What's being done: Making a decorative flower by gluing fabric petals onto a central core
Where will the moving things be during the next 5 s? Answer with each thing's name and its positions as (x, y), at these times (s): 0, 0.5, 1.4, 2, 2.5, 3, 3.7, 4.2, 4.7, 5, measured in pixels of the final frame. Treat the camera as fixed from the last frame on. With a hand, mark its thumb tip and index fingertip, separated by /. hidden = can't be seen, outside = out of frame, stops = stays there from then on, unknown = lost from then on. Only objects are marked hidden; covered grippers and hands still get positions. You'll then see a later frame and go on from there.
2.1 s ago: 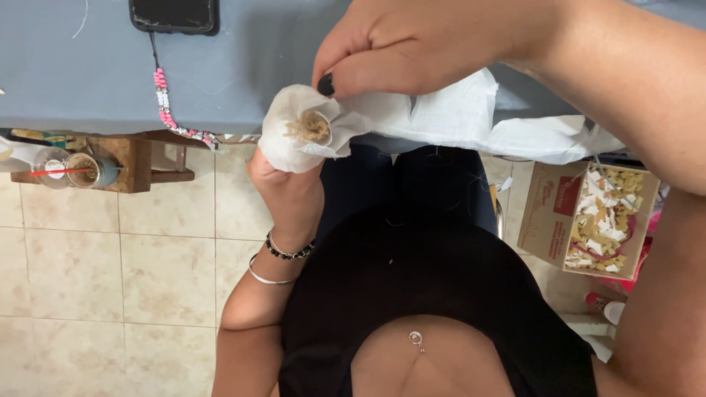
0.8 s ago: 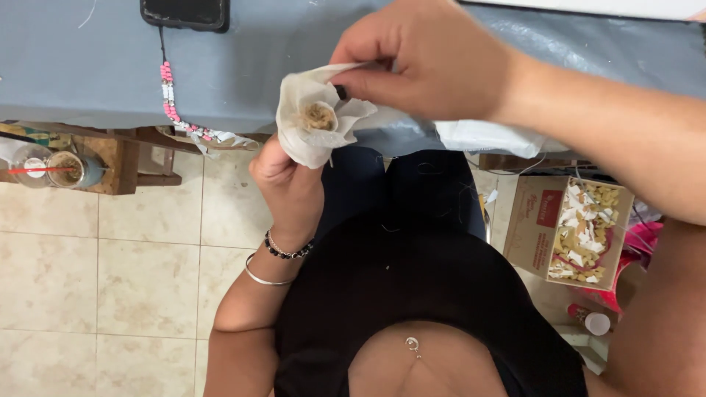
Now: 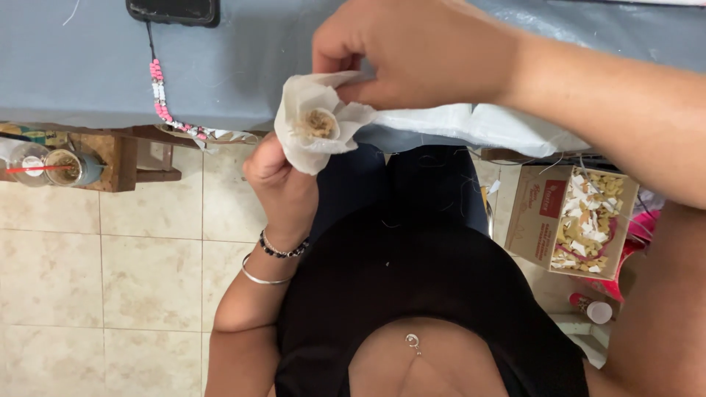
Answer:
white fabric flower on a stick with trailing petal strip: (318, 121) (319, 142) (304, 119) (303, 117) (377, 193) (390, 202) (384, 188) (393, 184) (413, 197) (382, 178)
left hand: (317, 137)/(310, 154) (329, 147)/(315, 146) (312, 135)/(302, 148) (313, 141)/(306, 150) (366, 195)/(350, 199) (380, 199)/(373, 189) (374, 184)/(364, 178) (376, 183)/(365, 191) (390, 191)/(370, 210) (374, 189)/(361, 193)
right hand: (340, 100)/(342, 97) (339, 98)/(328, 116) (336, 109)/(348, 112) (332, 111)/(340, 114) (399, 168)/(403, 170) (431, 186)/(407, 181) (419, 166)/(400, 162) (428, 167)/(405, 162) (444, 157)/(438, 166) (474, 159)/(436, 134)

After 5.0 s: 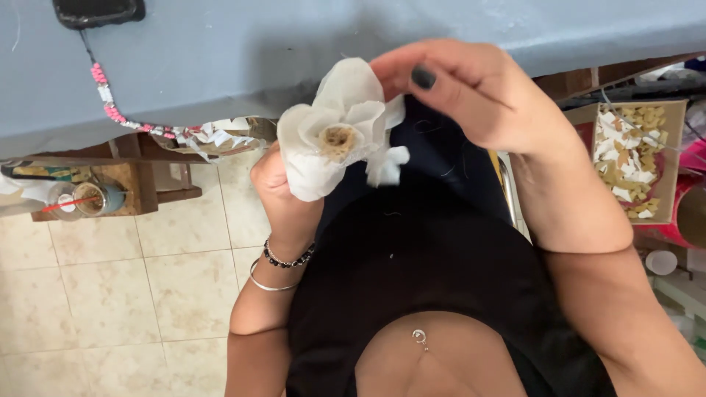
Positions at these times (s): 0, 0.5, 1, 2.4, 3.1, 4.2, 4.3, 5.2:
white fabric flower on a stick with trailing petal strip: (333, 132) (334, 128) (351, 145) (344, 125) (345, 109) (314, 113) (314, 111) (357, 146)
left hand: (337, 150)/(326, 158) (329, 144)/(305, 177) (343, 146)/(335, 157) (338, 143)/(326, 168) (336, 141)/(338, 137) (323, 145)/(309, 170) (325, 144)/(308, 171) (349, 144)/(342, 153)
right hand: (413, 84)/(372, 68) (380, 140)/(374, 132) (368, 124)/(364, 121) (364, 126)/(362, 118) (330, 168)/(320, 57) (379, 143)/(359, 85) (374, 134)/(368, 110) (375, 104)/(372, 122)

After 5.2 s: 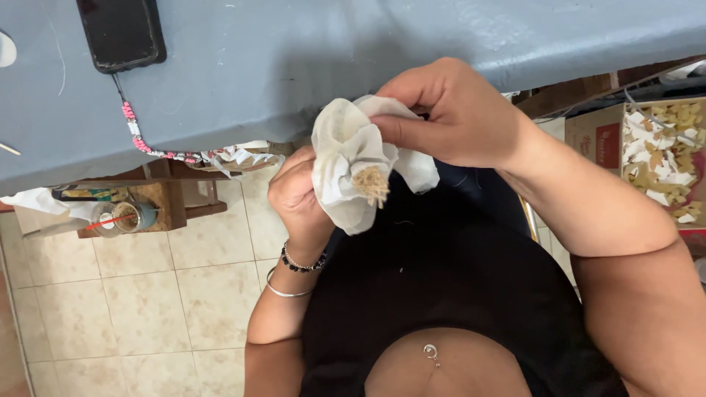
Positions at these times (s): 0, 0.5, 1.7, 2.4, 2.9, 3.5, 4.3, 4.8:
white fabric flower on a stick with trailing petal strip: (355, 165) (348, 163) (347, 154) (328, 97) (332, 92) (333, 132) (351, 172) (336, 160)
left hand: (349, 163)/(345, 172) (344, 161)/(330, 183) (331, 168)/(323, 194) (341, 137)/(337, 133) (339, 140)/(340, 131) (322, 156)/(306, 185) (333, 166)/(335, 168) (328, 156)/(326, 177)
right hand: (366, 128)/(367, 143) (373, 119)/(348, 121) (362, 126)/(345, 127) (346, 135)/(345, 122) (354, 124)/(376, 132) (376, 128)/(358, 44) (359, 147)/(359, 141) (352, 143)/(344, 147)

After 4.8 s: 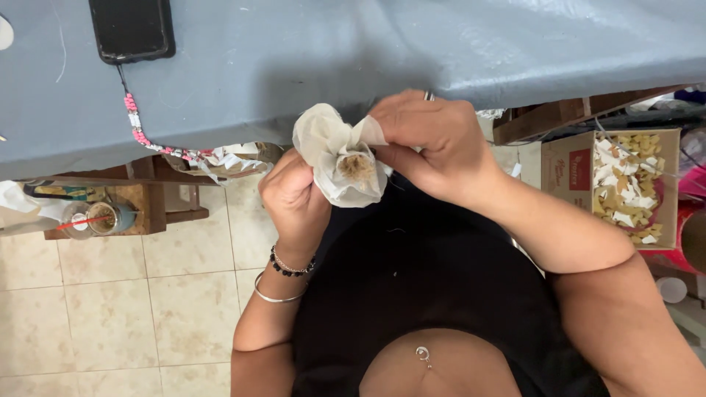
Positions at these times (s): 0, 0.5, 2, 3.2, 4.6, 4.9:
white fabric flower on a stick with trailing petal strip: (343, 158) (340, 153) (355, 172) (339, 160) (359, 161) (351, 157)
left hand: (334, 154)/(329, 176) (331, 156)/(322, 185) (343, 166)/(330, 181) (345, 162)/(323, 194) (349, 165)/(329, 192) (344, 161)/(322, 195)
right hand: (363, 140)/(355, 143) (364, 136)/(352, 138) (372, 150)/(371, 149) (380, 143)/(389, 140) (390, 153)/(376, 143) (392, 155)/(399, 143)

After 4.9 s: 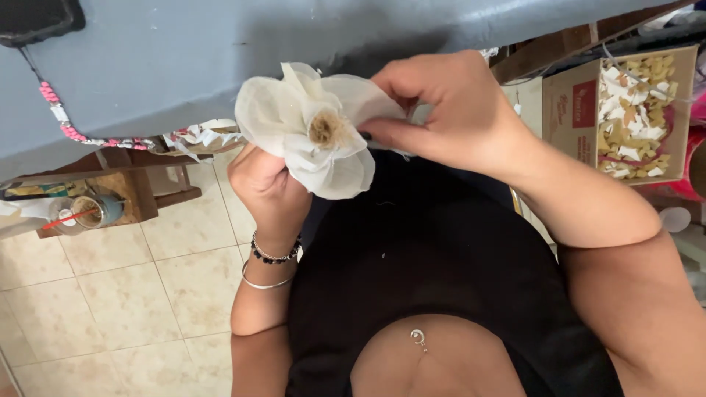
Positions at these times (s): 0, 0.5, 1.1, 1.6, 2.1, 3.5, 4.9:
white fabric flower on a stick with trailing petal strip: (316, 130) (335, 150) (310, 132) (310, 127) (321, 127) (328, 166) (320, 152)
left hand: (310, 136)/(291, 177) (325, 147)/(304, 178) (311, 133)/(297, 174) (319, 139)/(304, 170) (316, 133)/(300, 175) (331, 161)/(312, 169) (335, 146)/(314, 137)
right hand: (362, 125)/(369, 109) (353, 105)/(369, 112) (348, 124)/(339, 118) (368, 116)/(345, 112) (402, 155)/(382, 94) (368, 141)/(356, 116) (342, 118)/(334, 102)

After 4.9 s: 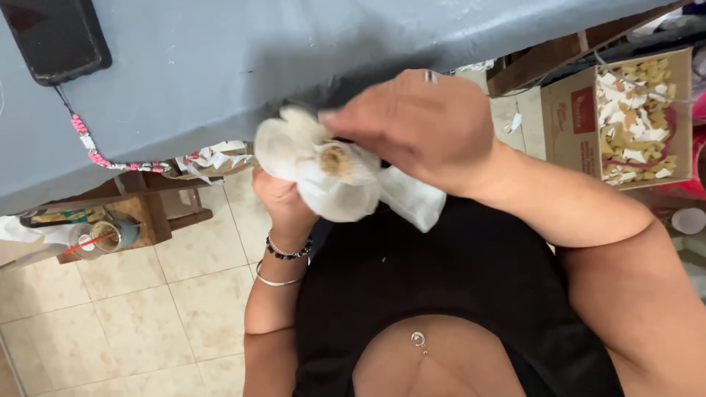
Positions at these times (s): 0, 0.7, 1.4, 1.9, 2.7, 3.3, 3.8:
white fabric flower on a stick with trailing petal strip: (322, 163) (283, 128) (306, 115) (318, 114) (329, 144) (333, 157) (310, 142)
left hand: (338, 159)/(317, 152) (309, 144)/(300, 174) (333, 143)/(330, 157) (337, 140)/(326, 169) (342, 159)/(323, 189) (340, 162)/(310, 190) (322, 158)/(306, 186)
right hand: (339, 130)/(331, 115) (369, 144)/(370, 76) (356, 123)/(362, 121) (356, 136)/(357, 131) (352, 151)/(383, 137) (382, 141)/(360, 120) (457, 180)/(395, 74)

